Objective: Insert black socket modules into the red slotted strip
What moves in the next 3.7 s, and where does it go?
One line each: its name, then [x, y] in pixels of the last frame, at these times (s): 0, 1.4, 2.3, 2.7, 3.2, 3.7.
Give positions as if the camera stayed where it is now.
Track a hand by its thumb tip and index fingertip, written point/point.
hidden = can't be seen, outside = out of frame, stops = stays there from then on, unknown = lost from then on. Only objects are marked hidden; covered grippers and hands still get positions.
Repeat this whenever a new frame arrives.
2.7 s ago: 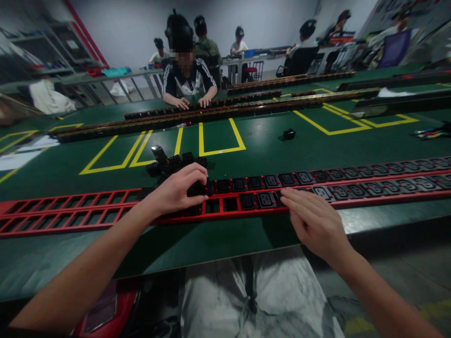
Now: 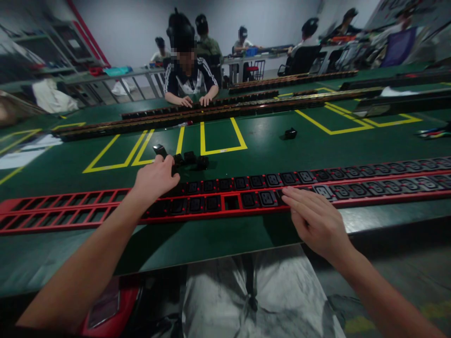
black socket module: [171, 170] [199, 182] [230, 201] stops
left hand: [178, 171]/[173, 165] [204, 188]/[209, 175] [231, 211]/[240, 199] stops

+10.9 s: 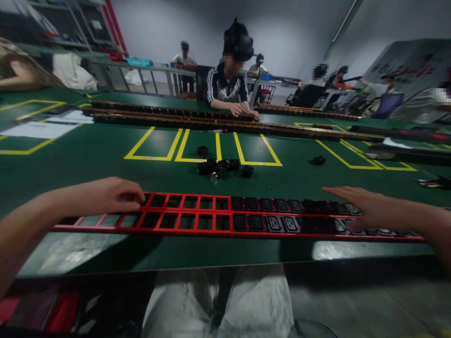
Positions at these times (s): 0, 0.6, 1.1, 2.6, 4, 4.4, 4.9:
black socket module: [205, 169] [205, 169] [200, 174] [202, 189] [204, 198] stops
left hand: [142, 201]/[143, 204] [203, 180]/[209, 169] [201, 181]/[208, 173] [210, 200]/[208, 190] [210, 212]/[209, 196] [212, 198]/[210, 197] [210, 195]/[209, 196]
right hand: [342, 217]/[318, 188] [237, 161]/[240, 164] [236, 164]/[237, 164] stops

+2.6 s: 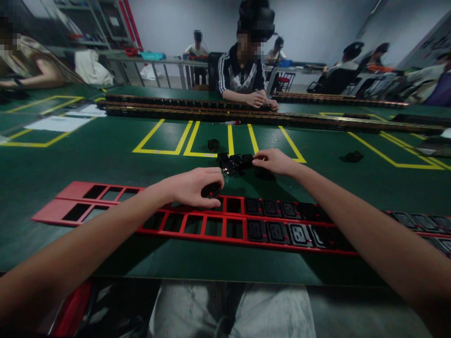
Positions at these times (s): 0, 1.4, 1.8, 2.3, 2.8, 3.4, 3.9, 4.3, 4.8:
black socket module: [211, 190] [214, 200] [216, 200] [217, 201] [216, 200] [216, 201] [215, 201] stops
black socket module: [262, 167] [262, 167] [262, 167] [262, 167] [262, 167] [262, 167] [266, 169] [260, 174] [254, 178]
left hand: [220, 203]/[219, 191] [221, 216]/[220, 197] [223, 201]/[221, 200] [221, 197]/[220, 198] stops
right hand: [252, 161]/[252, 162] [253, 162]/[252, 162] [253, 162]/[252, 162] [253, 162]/[251, 162] [252, 162]/[251, 163] [252, 162]/[251, 164] [253, 173]/[258, 172] [264, 173]/[249, 175] [263, 178]/[255, 172]

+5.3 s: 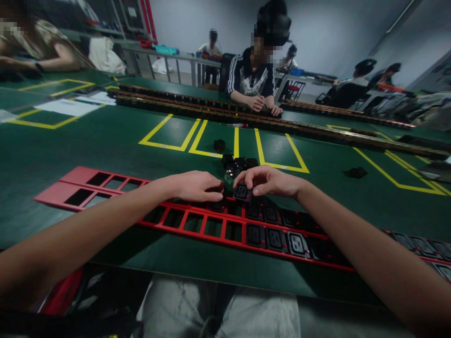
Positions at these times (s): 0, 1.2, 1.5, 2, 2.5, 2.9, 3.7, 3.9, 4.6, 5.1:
black socket module: [242, 192] [235, 202] [235, 205] stops
left hand: [223, 197]/[215, 196] [223, 198]/[213, 196] [223, 198]/[213, 197] [223, 197]/[213, 196] [222, 198]/[215, 197] [222, 198]/[215, 196] [223, 197]/[214, 197] [222, 197]/[216, 198] [223, 183]/[225, 174] [222, 187]/[225, 178]
right hand: [253, 196]/[251, 190] [242, 201]/[235, 195] [241, 201]/[235, 196] [239, 202]/[234, 197] [238, 198]/[235, 194] [240, 189]/[238, 193] [242, 207]/[233, 204] [241, 189]/[234, 189] [242, 180]/[238, 180] [244, 179]/[239, 175]

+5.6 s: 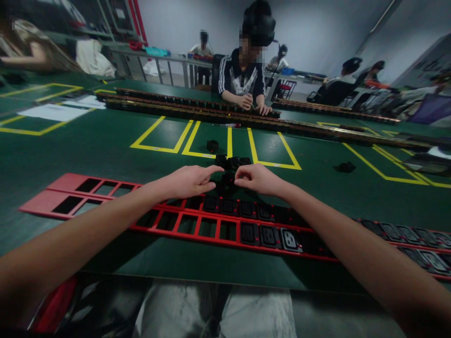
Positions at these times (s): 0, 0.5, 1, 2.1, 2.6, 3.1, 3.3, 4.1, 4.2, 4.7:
black socket module: [230, 179] [234, 182] [241, 181] [235, 188] [237, 212] [232, 224] [230, 225] [230, 224] [229, 226] [227, 231]
left hand: [214, 185]/[222, 172] [212, 187]/[221, 185] [211, 188]/[217, 188] [207, 188]/[212, 191] [212, 188]/[217, 190] stops
right hand: [236, 183]/[237, 183] [240, 187]/[227, 176] [239, 189]/[234, 176] [235, 190]/[222, 187] [246, 233]/[225, 212] [239, 252]/[218, 225] [237, 253]/[218, 225] [237, 250]/[216, 223] [237, 248]/[218, 224] [234, 226]/[229, 228]

